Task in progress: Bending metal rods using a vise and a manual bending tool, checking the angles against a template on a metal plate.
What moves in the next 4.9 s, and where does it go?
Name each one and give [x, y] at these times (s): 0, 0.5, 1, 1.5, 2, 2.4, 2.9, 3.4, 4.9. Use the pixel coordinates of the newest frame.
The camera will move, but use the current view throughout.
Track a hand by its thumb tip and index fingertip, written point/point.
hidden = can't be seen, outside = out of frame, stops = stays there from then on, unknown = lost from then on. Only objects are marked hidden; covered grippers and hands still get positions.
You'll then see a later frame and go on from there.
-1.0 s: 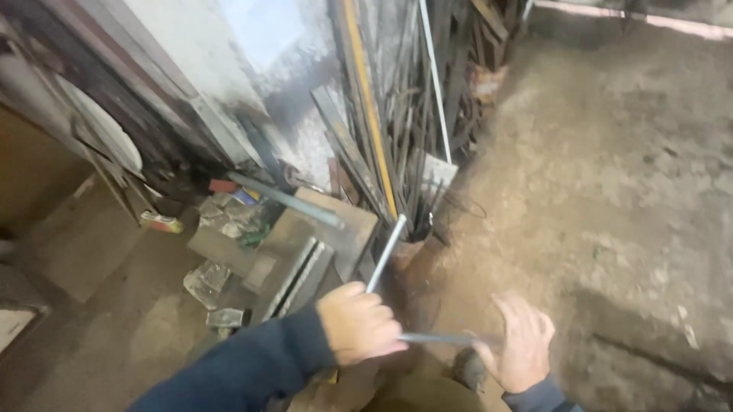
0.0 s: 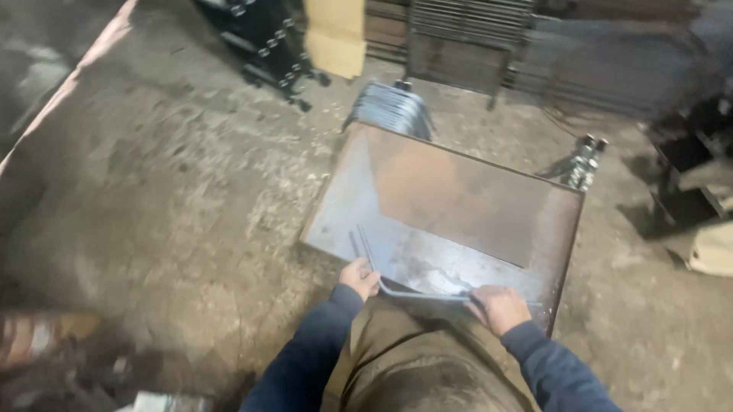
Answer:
bent metal rod: [408, 295] [424, 247] [437, 219] [436, 220] [437, 220] [436, 218] [437, 217] [434, 216] outside
left hand: [377, 273]/[375, 262] [401, 222]/[399, 212] [413, 196]/[404, 197] [414, 196]/[404, 198] [414, 196]/[404, 198] [413, 195]/[404, 197] [403, 196]/[398, 197] [350, 223]/[347, 230] outside
right hand: [467, 303]/[472, 297] [470, 258]/[475, 253] [485, 232]/[493, 225] [486, 232]/[494, 227] [489, 232]/[495, 227] [489, 231]/[495, 227] [490, 233]/[498, 228] [486, 234]/[496, 226] outside

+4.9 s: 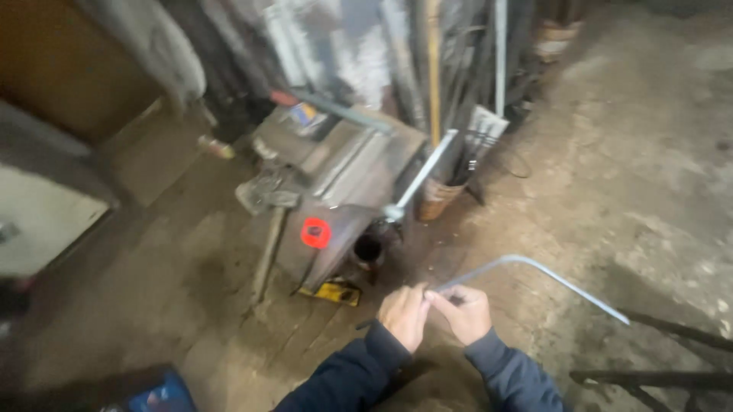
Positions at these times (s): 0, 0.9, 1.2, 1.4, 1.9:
bent metal rod: [490, 264] [351, 166] [354, 165] [354, 166] [350, 171]
steel vise handle: [423, 174] [414, 170] [412, 202] [380, 251] [367, 261]
left hand: [427, 305]/[427, 286] [319, 200]/[311, 217] [321, 201]/[314, 219] [320, 200]/[314, 218] [276, 247]/[264, 241]
right hand: [433, 297]/[434, 297] [428, 162]/[436, 126] [415, 201]/[424, 170] [379, 276]/[380, 261] [365, 305]/[361, 286]

